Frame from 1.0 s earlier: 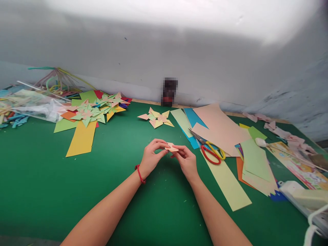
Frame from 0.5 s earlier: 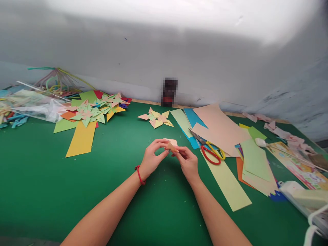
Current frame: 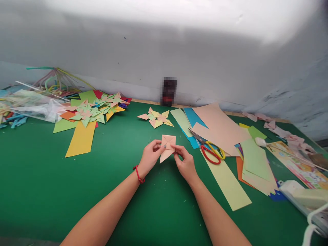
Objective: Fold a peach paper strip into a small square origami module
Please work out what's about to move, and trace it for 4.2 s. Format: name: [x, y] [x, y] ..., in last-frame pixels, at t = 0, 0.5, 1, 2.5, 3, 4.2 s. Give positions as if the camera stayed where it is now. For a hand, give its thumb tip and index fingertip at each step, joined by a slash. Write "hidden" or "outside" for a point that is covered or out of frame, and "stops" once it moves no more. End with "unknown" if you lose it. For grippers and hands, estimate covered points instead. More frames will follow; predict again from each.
left hand: [166, 145]/[166, 143] [168, 148]/[168, 147] [169, 151]/[169, 148] [163, 148]/[167, 139] [161, 148]/[167, 140] [160, 145]/[166, 140]
right hand: [175, 153]/[173, 145] [174, 150]/[173, 151] [174, 150]/[176, 155] [173, 149]/[173, 155] [173, 149]/[173, 156] [174, 151]/[172, 150]

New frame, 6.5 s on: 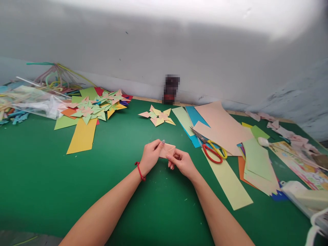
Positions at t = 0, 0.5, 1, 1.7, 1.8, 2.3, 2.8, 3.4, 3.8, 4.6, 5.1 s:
folded peach paper: [168, 151] [171, 146] [173, 145] [169, 148] [170, 147] [172, 145] [173, 144] [177, 149] [175, 149] [169, 151] [171, 146]
left hand: [164, 142]/[160, 151] [170, 147]/[166, 155] [168, 144]/[166, 152] [168, 146]/[167, 152] [170, 147]/[167, 153] [171, 149]/[165, 155] [169, 146]/[168, 154] [174, 150]/[173, 161] [171, 147]/[172, 163] [167, 143]/[164, 152] [164, 140]/[165, 150]
right hand: [168, 156]/[169, 159] [171, 151]/[171, 155] [173, 149]/[173, 153] [170, 152]/[169, 156] [171, 151]/[170, 155] [174, 149]/[171, 153] [174, 149]/[171, 151] [175, 149]/[175, 157] [174, 149]/[173, 155] [172, 155]/[171, 156] [175, 149]/[176, 141]

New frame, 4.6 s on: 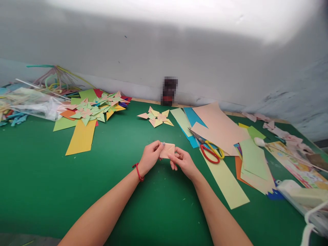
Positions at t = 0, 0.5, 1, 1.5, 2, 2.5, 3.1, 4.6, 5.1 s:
folded peach paper: [167, 151] [169, 146] [170, 146] [170, 146] [169, 145] [169, 145] [168, 144] [169, 146] [171, 146]
left hand: [165, 144]/[162, 153] [162, 141]/[164, 150] [165, 143]/[167, 148] [164, 143]/[168, 146] [164, 143]/[168, 146] [164, 142]/[168, 147] [166, 146]/[168, 149] [165, 145]/[166, 151] [168, 149]/[168, 153]
right hand: [170, 155]/[169, 156] [173, 150]/[174, 141] [175, 149]/[176, 139] [174, 150]/[172, 147] [174, 150]/[172, 146] [173, 152]/[171, 151] [171, 153]/[171, 151] [172, 150]/[173, 155] [172, 150]/[175, 155]

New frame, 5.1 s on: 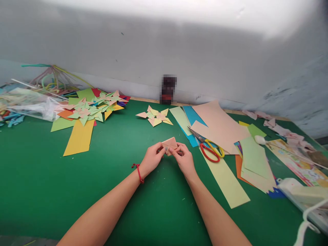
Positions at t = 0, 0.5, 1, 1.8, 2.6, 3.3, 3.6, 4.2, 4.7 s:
left hand: [167, 148]/[167, 153] [169, 151]/[166, 151] [165, 146]/[165, 153] [172, 153]/[171, 152] [169, 150]/[169, 143] [168, 147]/[168, 146] [169, 148]/[168, 149] [166, 147]/[165, 150] [167, 149]/[168, 148]
right hand: [172, 149]/[174, 155] [172, 149]/[172, 153] [171, 150]/[171, 153] [172, 148]/[176, 150] [171, 149]/[172, 149] [174, 147]/[172, 151] [173, 148]/[172, 151] [169, 150]/[170, 152] [172, 148]/[170, 147]

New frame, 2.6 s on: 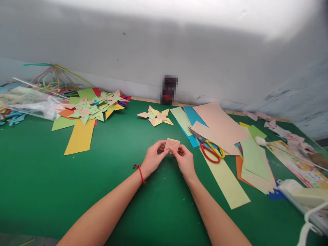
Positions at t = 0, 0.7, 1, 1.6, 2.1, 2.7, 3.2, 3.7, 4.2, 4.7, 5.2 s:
folded peach paper: [172, 146] [171, 145] [171, 145] [168, 146] [169, 148] stops
left hand: [170, 150]/[169, 143] [168, 147]/[169, 146] [169, 148]/[169, 149] stops

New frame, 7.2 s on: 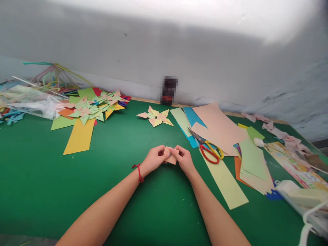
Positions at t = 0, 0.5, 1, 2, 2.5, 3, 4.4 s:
folded peach paper: [172, 155] [169, 157] [167, 155] [169, 154] [170, 155] [171, 153] [171, 148]
left hand: [171, 152]/[165, 157] [169, 149]/[166, 157] [166, 147]/[168, 149] [167, 147]/[170, 148] [167, 149]/[170, 149] [169, 152]/[170, 153] [169, 149]/[169, 148]

